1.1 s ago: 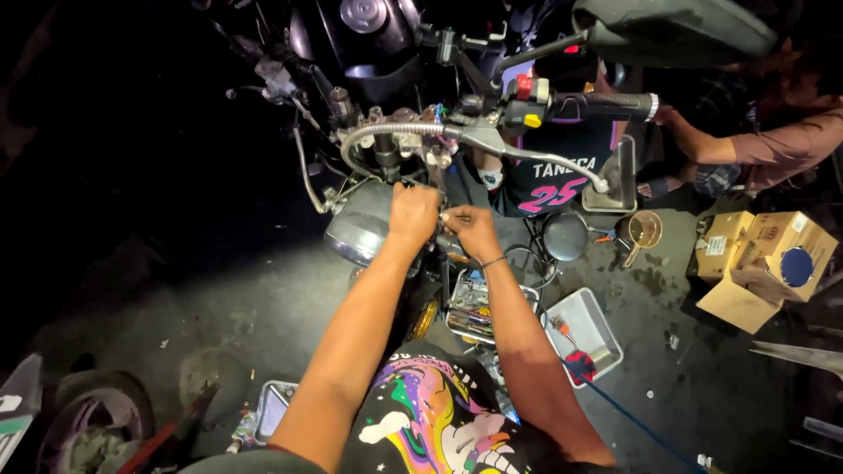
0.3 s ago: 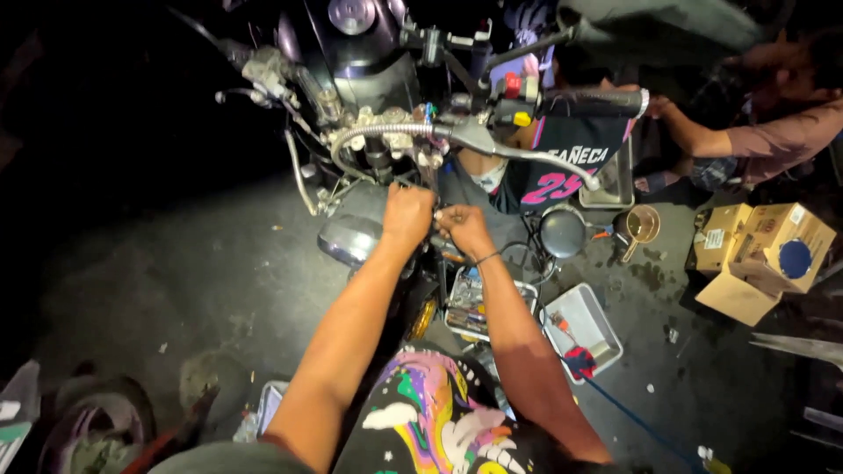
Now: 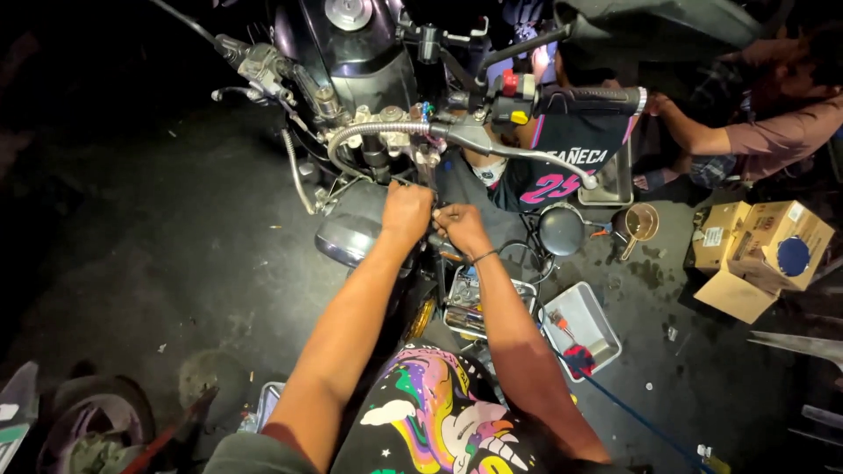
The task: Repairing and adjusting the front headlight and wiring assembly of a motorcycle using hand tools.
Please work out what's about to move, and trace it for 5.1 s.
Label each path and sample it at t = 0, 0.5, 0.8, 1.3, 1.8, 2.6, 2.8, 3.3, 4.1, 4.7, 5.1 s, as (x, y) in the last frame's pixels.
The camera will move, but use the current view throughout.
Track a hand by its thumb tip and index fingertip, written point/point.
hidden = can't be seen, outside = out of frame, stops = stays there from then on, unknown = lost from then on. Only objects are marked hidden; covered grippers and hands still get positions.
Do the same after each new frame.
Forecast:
black motorcycle headlight with chrome rim: (357, 228) (357, 228) (357, 228) (357, 228) (381, 230) (407, 233) (409, 232) (407, 232) (419, 234) (432, 230) (429, 231)
left hand: (420, 199)/(421, 212) (422, 197)/(424, 208) (424, 199)/(425, 209) (409, 207)/(411, 212) (329, 204)/(350, 204) (319, 246)/(350, 228) (347, 232)/(366, 224) (361, 219)/(358, 211) (375, 216)/(372, 205) (389, 219)/(388, 215) (387, 223)/(391, 220)
right hand: (436, 214)/(435, 215) (434, 211)/(434, 218) (435, 211)/(436, 218) (443, 214)/(444, 214) (444, 239)/(451, 250) (466, 210)/(483, 218) (461, 208)/(485, 218) (462, 208)/(446, 220) (470, 196)/(466, 207) (471, 189)/(459, 181) (463, 189)/(450, 187)

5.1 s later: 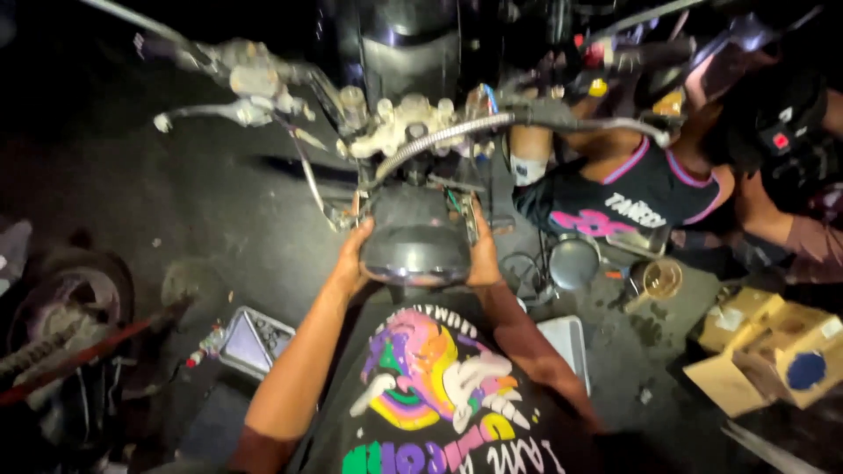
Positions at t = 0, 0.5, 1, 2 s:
left hand: (374, 216)/(384, 210) (369, 211)/(375, 200) (371, 219)/(357, 186) (369, 213)/(356, 187)

